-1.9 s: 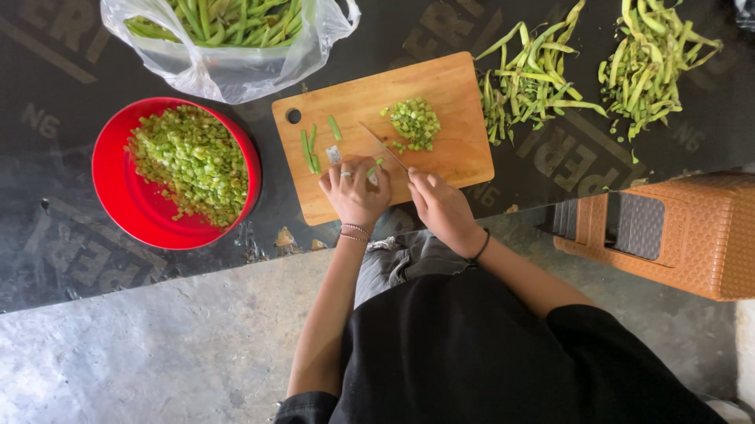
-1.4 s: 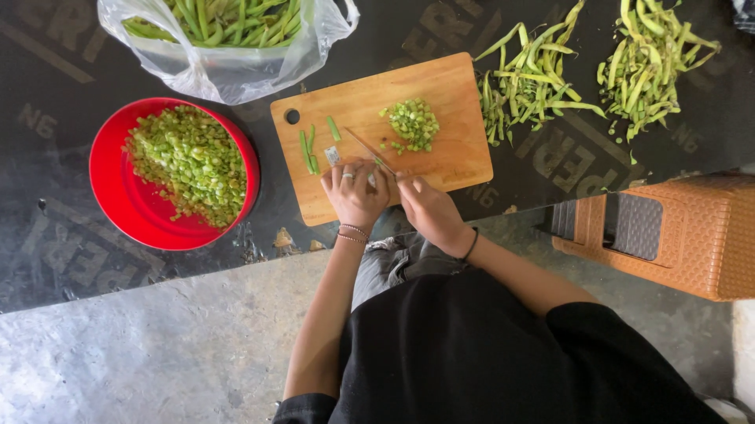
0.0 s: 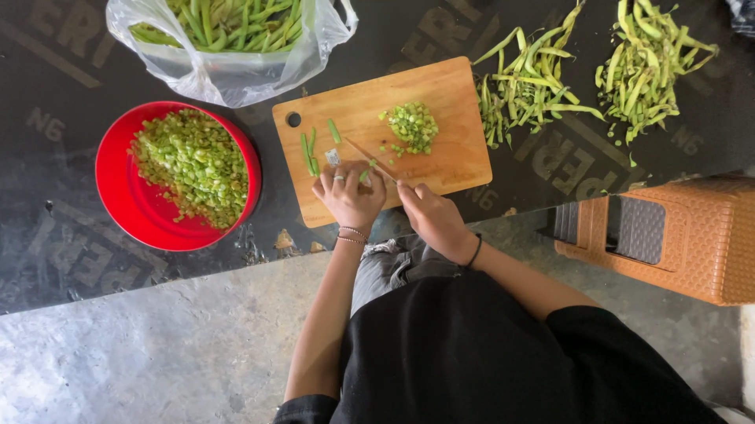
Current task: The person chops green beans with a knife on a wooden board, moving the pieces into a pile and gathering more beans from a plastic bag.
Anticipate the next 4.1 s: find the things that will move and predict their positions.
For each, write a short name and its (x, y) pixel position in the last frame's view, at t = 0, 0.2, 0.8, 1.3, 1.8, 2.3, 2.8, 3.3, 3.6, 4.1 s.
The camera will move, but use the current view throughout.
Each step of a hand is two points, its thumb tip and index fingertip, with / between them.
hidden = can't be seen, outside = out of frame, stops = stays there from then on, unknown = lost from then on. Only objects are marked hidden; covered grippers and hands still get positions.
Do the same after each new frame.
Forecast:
small kitchen knife: (380, 166) (373, 160) (404, 171) (380, 168) (359, 152) (388, 168) (380, 164) (359, 147) (375, 160) (377, 162)
right hand: (406, 203)/(400, 183) (398, 191)/(388, 174) (423, 203)/(421, 184) (400, 202)/(398, 183) (382, 187)/(376, 168) (415, 201)/(406, 180) (400, 199)/(398, 180) (381, 181)/(378, 161) (401, 191)/(395, 173) (398, 195)/(396, 176)

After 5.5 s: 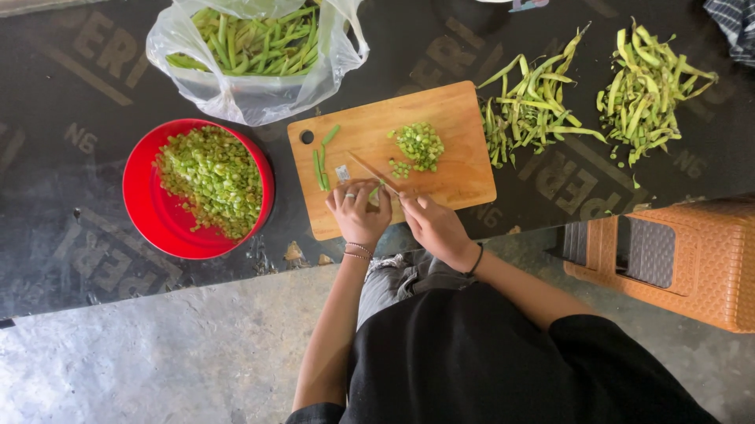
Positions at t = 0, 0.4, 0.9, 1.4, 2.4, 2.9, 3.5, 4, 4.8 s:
small kitchen knife: (386, 183) (373, 172) (388, 181) (384, 181) (392, 176) (376, 173) (371, 172) (382, 176) (372, 170)
right hand: (405, 212)/(401, 194) (391, 204)/(387, 186) (413, 211)/(407, 194) (402, 210)/(400, 194) (410, 203)/(408, 187) (401, 204)/(392, 187) (397, 200)/(390, 187) (402, 203)/(399, 189) (397, 198)/(389, 181)

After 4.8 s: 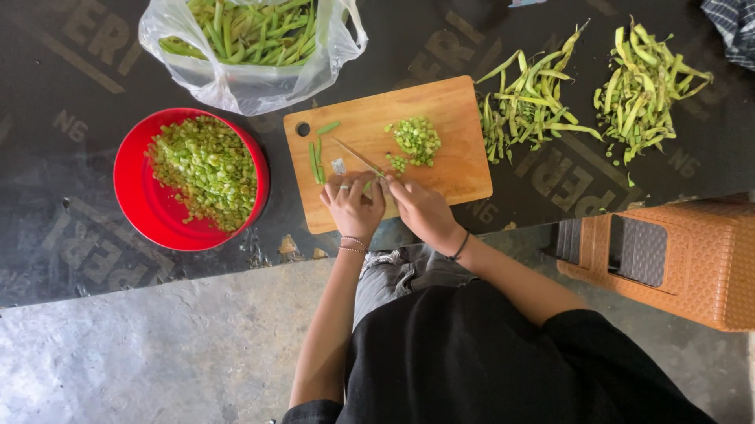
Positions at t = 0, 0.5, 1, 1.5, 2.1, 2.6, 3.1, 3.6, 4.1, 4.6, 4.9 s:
small kitchen knife: (370, 166) (385, 172) (380, 173) (374, 169) (387, 173) (382, 175) (374, 171) (387, 177) (383, 177) (369, 165) (384, 182)
right hand: (395, 195)/(388, 178) (404, 200)/(403, 183) (400, 201)/(396, 185) (398, 201)/(391, 182) (405, 203)/(404, 186) (403, 204)/(398, 188) (397, 202)/(390, 182) (406, 207)/(405, 189) (402, 208)/(401, 191) (390, 197)/(383, 177) (412, 215)/(403, 193)

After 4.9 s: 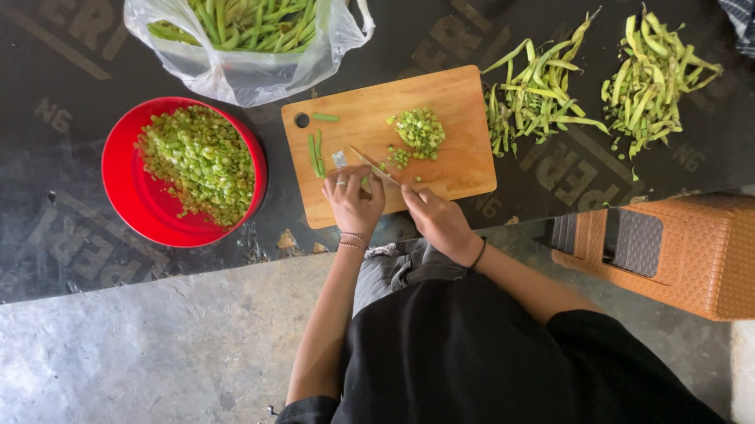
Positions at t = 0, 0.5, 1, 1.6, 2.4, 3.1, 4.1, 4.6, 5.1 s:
small kitchen knife: (385, 173) (389, 171) (387, 172) (371, 155) (393, 180) (388, 169) (363, 153) (394, 179) (385, 165)
right hand: (413, 208)/(404, 185) (408, 202)/(408, 185) (406, 200)/(404, 183) (394, 187)/(389, 166) (419, 213)/(412, 193) (408, 200)/(407, 181) (384, 186)/(379, 165) (421, 212)/(415, 193) (405, 198)/(404, 181)

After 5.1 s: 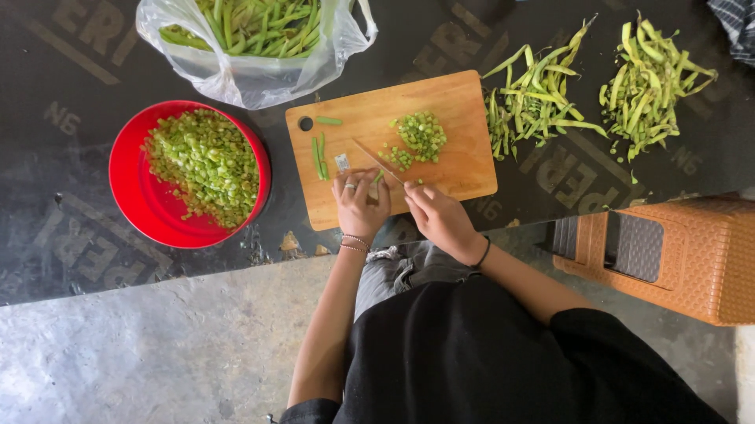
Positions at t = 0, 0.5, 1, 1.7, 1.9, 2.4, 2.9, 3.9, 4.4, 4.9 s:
small kitchen knife: (388, 168) (385, 173) (372, 162) (382, 172) (382, 171) (370, 161) (393, 177) (376, 172) (379, 179) (420, 163)
right hand: (407, 201)/(407, 184) (406, 203)/(404, 186) (395, 195)/(389, 177) (402, 201)/(400, 186) (402, 200)/(399, 185) (390, 191)/(386, 173) (412, 204)/(411, 190) (399, 203)/(393, 185) (404, 209)/(397, 189) (430, 187)/(434, 174)

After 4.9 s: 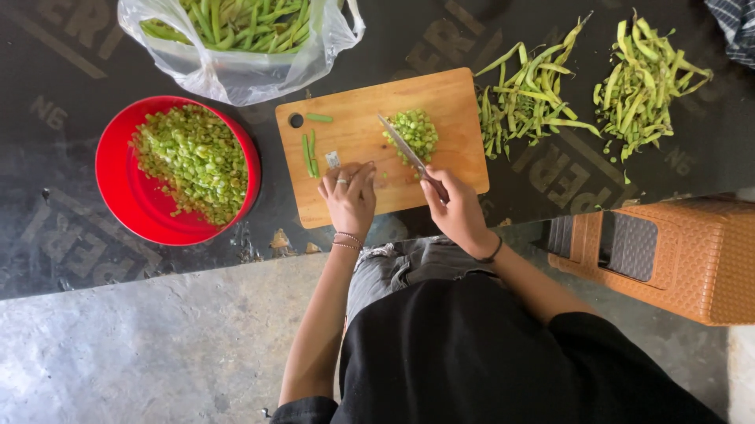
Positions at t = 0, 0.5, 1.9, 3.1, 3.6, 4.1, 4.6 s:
small kitchen knife: (413, 159) (405, 181) (382, 167) (380, 168) (380, 166) (371, 165) (386, 167)
short green bean piece: (320, 118) (320, 118) (378, 177) stops
left hand: (369, 176)/(371, 167) (335, 157)/(333, 136) (376, 182)/(374, 172) stops
right hand: (423, 183)/(427, 171) (418, 200)/(420, 192) (399, 192)/(399, 180) (402, 193)/(401, 180) (402, 193)/(399, 178) (394, 192)/(387, 175) (404, 193)/(404, 180)

